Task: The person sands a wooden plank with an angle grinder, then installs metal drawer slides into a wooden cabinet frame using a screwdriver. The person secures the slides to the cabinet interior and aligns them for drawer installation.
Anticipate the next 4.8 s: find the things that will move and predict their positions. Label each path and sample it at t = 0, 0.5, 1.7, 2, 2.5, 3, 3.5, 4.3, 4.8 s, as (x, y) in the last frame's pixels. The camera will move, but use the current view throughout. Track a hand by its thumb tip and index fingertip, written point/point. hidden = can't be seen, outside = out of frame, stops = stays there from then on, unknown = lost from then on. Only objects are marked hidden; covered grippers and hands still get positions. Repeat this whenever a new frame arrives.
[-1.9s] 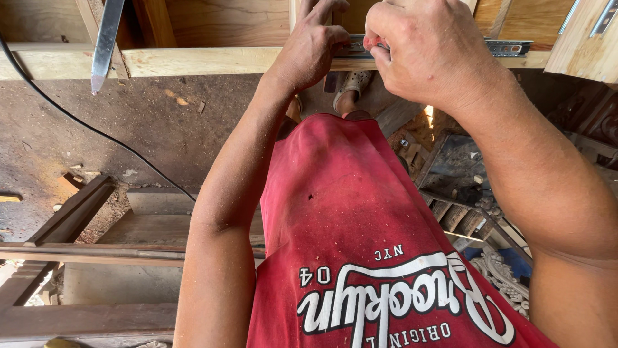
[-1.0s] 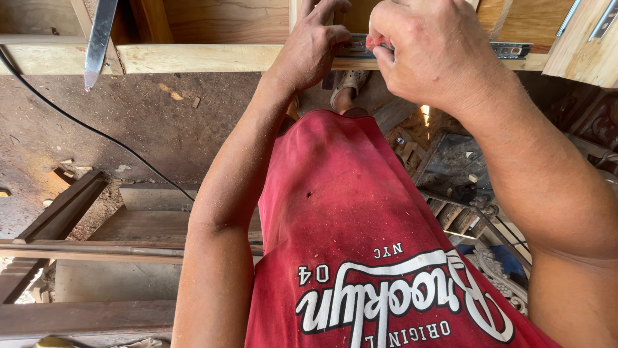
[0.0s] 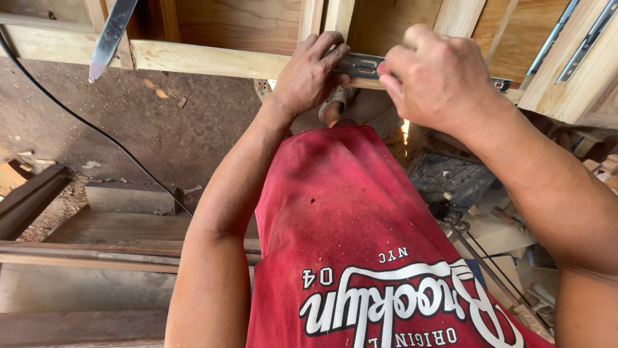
metal drawer slide on a wooden strip: (415, 74) (381, 66) (379, 73) (363, 66) (380, 66) (387, 73) (386, 81) (376, 62) (387, 67)
right hand: (383, 77)/(395, 69) (382, 74)/(404, 70) (380, 93)/(392, 81) (389, 101)/(389, 81) (392, 79)/(388, 65) (388, 69)/(399, 54) (397, 76)/(388, 55) (378, 83)/(388, 50) (398, 61)/(415, 46)

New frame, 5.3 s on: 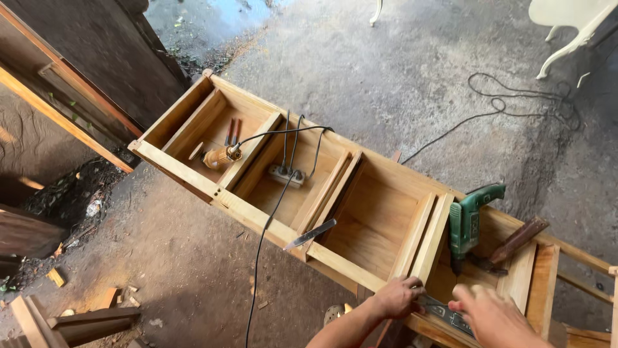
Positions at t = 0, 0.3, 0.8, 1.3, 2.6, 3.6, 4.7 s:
metal drawer slide on a wooden strip: (449, 316) (450, 308) (451, 310) (450, 307) (452, 307) (450, 309) (450, 282)
left hand: (423, 307)/(425, 287) (424, 305)/(425, 285) (424, 304)/(426, 285) (424, 305)/(426, 285) (425, 305)/(426, 285) (425, 307)/(427, 287) (430, 291)/(432, 271)
right hand: (456, 306)/(462, 295) (457, 298)/(468, 292) (455, 301)/(458, 291) (458, 299)/(462, 294) (465, 309)/(471, 298) (459, 304)/(465, 296) (475, 301)/(472, 294)

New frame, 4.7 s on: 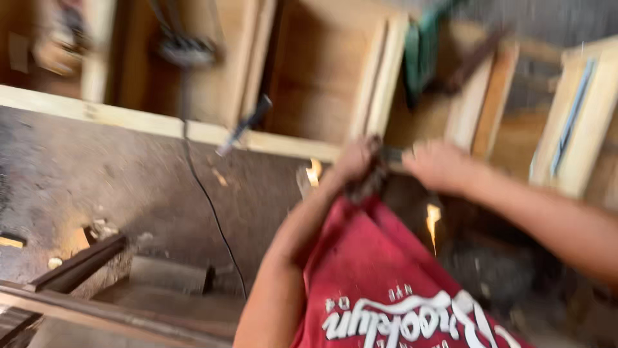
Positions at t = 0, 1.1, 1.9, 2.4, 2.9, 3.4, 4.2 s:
red-handled screwdriver: hidden (436, 201) (413, 176) (412, 170) (407, 162) (412, 160) hidden
metal drawer slide on a wooden strip: (398, 156) (438, 182) (432, 173) (425, 171) (409, 167) (405, 165) (399, 165)
left hand: (382, 169)/(381, 150) (376, 183)/(378, 166) (375, 171)/(376, 153) (376, 172)/(378, 153) stops
right hand: (421, 171)/(418, 165) (442, 213)/(441, 206) (418, 187)/(418, 177) (420, 182)/(410, 171) (415, 170)/(405, 162) (414, 164)/(416, 159) (417, 169)/(414, 162)

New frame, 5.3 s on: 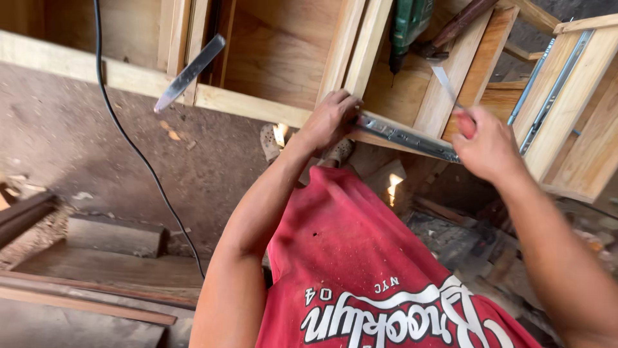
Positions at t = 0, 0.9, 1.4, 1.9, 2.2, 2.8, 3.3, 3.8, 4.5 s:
red-handled screwdriver: (458, 108) (475, 147) (473, 150) (474, 150) (474, 150) (440, 168) (443, 176) (498, 149) (480, 133)
metal drawer slide on a wooden strip: (413, 141) (422, 137) (424, 140) (428, 143) (430, 141) (438, 133) (438, 134) (435, 133) (428, 132)
left hand: (355, 127)/(361, 103) (391, 140)/(404, 110) (410, 150)/(429, 126) (413, 148)/(430, 127) (416, 147)/(427, 126) (423, 140)/(432, 120) (422, 145)/(435, 119) (424, 146)/(436, 122) (430, 143)/(451, 128)
right hand: (451, 137)/(458, 118) (459, 165)/(479, 148) (465, 162)/(478, 149) (466, 164)/(480, 151) (466, 162)/(478, 153) (445, 179)/(453, 158) (448, 183)/(455, 172) (486, 156)/(497, 150) (467, 143)/(471, 137)

